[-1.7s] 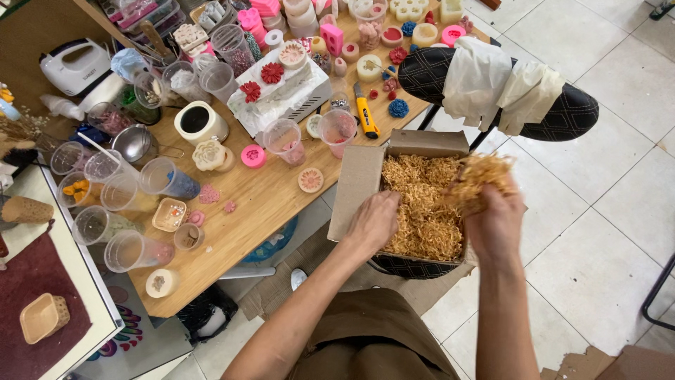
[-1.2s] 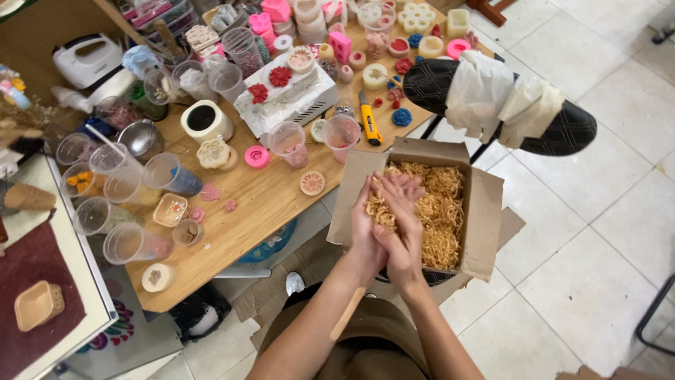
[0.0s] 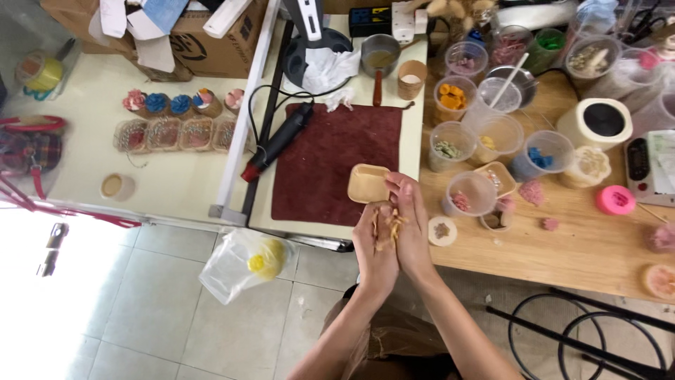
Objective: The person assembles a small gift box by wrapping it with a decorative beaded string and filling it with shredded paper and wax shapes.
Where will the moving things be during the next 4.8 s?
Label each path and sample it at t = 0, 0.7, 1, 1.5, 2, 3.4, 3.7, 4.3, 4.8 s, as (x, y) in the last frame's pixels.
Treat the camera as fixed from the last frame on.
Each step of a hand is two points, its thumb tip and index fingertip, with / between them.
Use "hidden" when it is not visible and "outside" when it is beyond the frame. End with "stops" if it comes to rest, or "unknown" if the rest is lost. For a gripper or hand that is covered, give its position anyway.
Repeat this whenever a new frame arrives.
bunch of golden shredded paper: (388, 227) (369, 193) (368, 186) (371, 187) (369, 183) stops
round pink wax shape: (506, 205) (506, 205) (506, 205) (506, 205) (506, 205) (506, 205) (506, 205) (516, 200) (517, 192)
left hand: (383, 208)/(394, 202) (356, 187)/(359, 180) (359, 186)/(361, 178) (357, 199)/(359, 196) (360, 210)/(359, 198) (448, 204)/(453, 187) (461, 212)/(465, 196) (455, 209)/(456, 198) (361, 193)/(354, 171)
right hand: (411, 186)/(388, 177) (387, 195)/(389, 180) (374, 188)/(374, 187) (376, 193)/(383, 194) (372, 216)/(381, 195) (543, 226)/(538, 216) (516, 216)/(516, 192) (507, 211)/(511, 194) (510, 209)/(522, 186)

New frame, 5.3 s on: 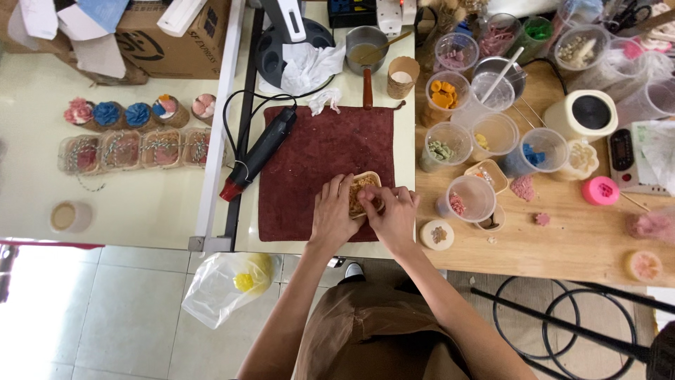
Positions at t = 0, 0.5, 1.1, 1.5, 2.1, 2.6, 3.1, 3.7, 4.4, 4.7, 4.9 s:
small cup of brown pieces: (491, 220) (491, 220) (491, 220) (491, 220) (491, 220) (493, 213) (499, 214) (525, 217) (517, 219) stops
left hand: (360, 221)/(349, 177) (368, 219)/(354, 177) (371, 218)/(350, 186) (370, 217)/(345, 180) (381, 217)/(373, 198) (381, 225)/(377, 211) (382, 227)/(377, 214) (386, 229)/(382, 216) (393, 228)/(390, 217) stops
right hand: (362, 199)/(368, 190) (366, 198)/(371, 189) (369, 202)/(373, 193) (362, 201)/(363, 196) (505, 215)/(503, 210) (481, 224)/(499, 199) (488, 225)/(506, 200) (516, 230)/(540, 202) (506, 222)/(513, 216) (510, 224)/(511, 221) (516, 224)/(515, 219)

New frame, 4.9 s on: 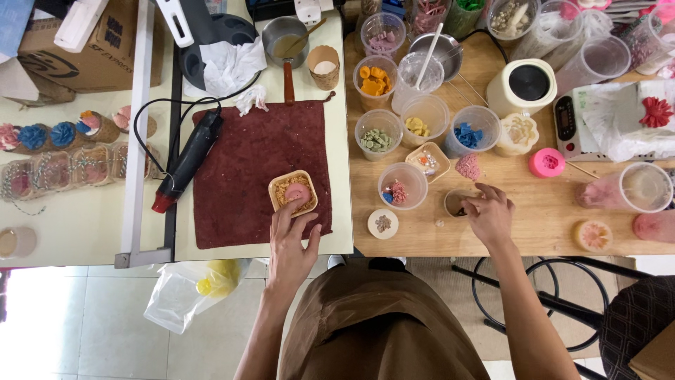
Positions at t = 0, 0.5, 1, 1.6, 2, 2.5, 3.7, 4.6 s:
small brown piece: hidden hidden (323, 193) (305, 189) hidden hidden hidden hidden
left hand: (318, 229)/(314, 216) (306, 224)/(302, 214) (283, 204)/(277, 193) (298, 199)/(297, 186) (298, 201)/(286, 177) (297, 204)/(288, 178) (446, 127)/(443, 114) (532, 31)/(527, 17)
right hand: (465, 206)/(464, 201) (474, 196)/(473, 191) (325, 198)/(323, 185) (312, 182)/(310, 178) (306, 174)/(303, 165) (303, 182)/(295, 173) (662, 78)/(666, 75) outside

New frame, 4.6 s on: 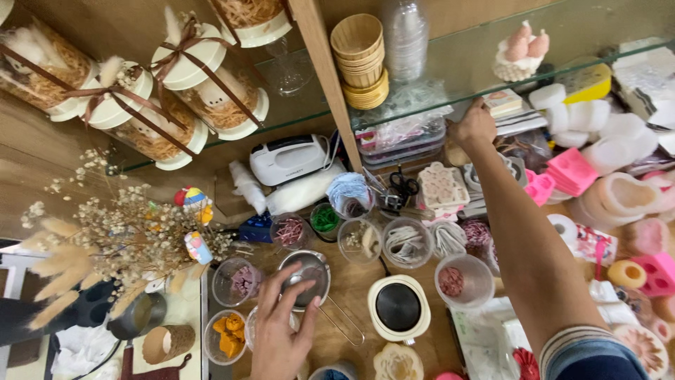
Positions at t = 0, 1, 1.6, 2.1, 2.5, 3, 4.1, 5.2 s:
clear plastic lid: hidden (380, 347) outside outside outside outside outside outside
left hand: (315, 301)/(309, 285) outside outside outside outside outside outside outside
right hand: (448, 123)/(480, 100) (348, 369)/(398, 324) outside outside outside outside outside (424, 368)/(421, 362)

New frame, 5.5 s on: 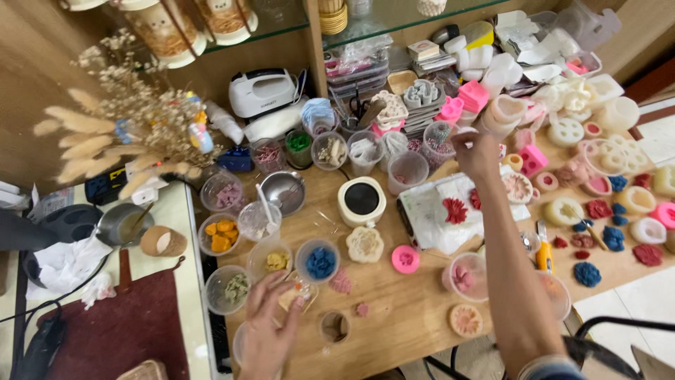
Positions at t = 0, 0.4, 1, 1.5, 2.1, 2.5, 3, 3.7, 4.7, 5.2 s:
green and white string: hidden hidden (448, 132) (448, 109) (449, 90) (396, 102) (397, 153) (209, 327) outside outside
left hand: (296, 304)/(288, 287) (401, 245)/(397, 234) (444, 130)/(442, 126) (429, 88)/(431, 96) (425, 65)/(427, 74) (386, 100)/(382, 109) (401, 168)/(399, 175) (118, 362)/(134, 366) outside outside
right hand: (456, 141)/(453, 140) (446, 142)/(443, 140) (451, 131)/(448, 129) (444, 143)/(443, 142) (454, 137)/(453, 121) (403, 141)/(402, 144) (406, 151)/(403, 151) (319, 282)/(319, 282) outside outside

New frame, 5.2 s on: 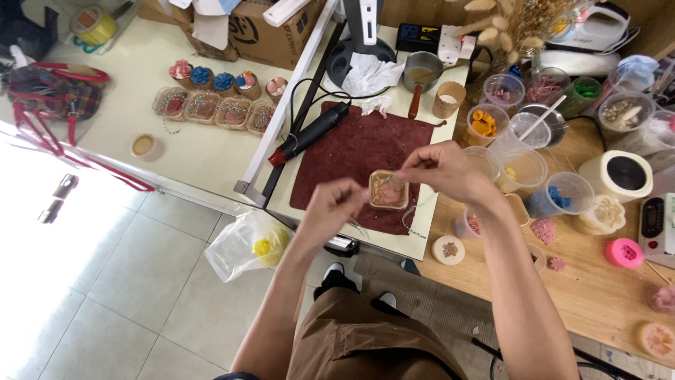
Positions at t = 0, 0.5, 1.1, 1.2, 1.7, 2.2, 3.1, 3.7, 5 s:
bunch of golden shredded paper: (385, 190) (385, 190) (386, 139) (383, 135) (375, 135) (383, 137) (375, 181) (379, 202) (379, 202)
small tan square tray: (388, 190) (388, 190) (382, 142) (379, 138) (370, 135) (379, 137) (375, 181) (378, 203) (378, 203)
round pink wax shape: (390, 193) (390, 193) (373, 143) (370, 138) (363, 139) (372, 139) (372, 181) (379, 208) hidden
clear plastic lid: (388, 189) (388, 189) (383, 138) (380, 133) (372, 132) (381, 133) (376, 179) (378, 201) (378, 201)
green and white string: (382, 182) (386, 199) (386, 126) (382, 122) (374, 123) (381, 123) (377, 174) (379, 200) (384, 180)
left hand: (366, 193)/(368, 203) (380, 217)/(386, 218) (351, 134)/(384, 136) (339, 129)/(387, 133) (330, 125)/(389, 128) (344, 130)/(387, 130) (337, 161)/(373, 163) (370, 198)/(362, 189) (389, 195)/(394, 194)
right hand: (399, 178)/(402, 180) (391, 176)/(396, 178) (416, 116)/(413, 121) (416, 116)/(411, 122) (403, 167)/(405, 161) (386, 177)/(387, 170) (391, 180)/(398, 194) (387, 204)/(397, 222) (421, 170)/(406, 158)

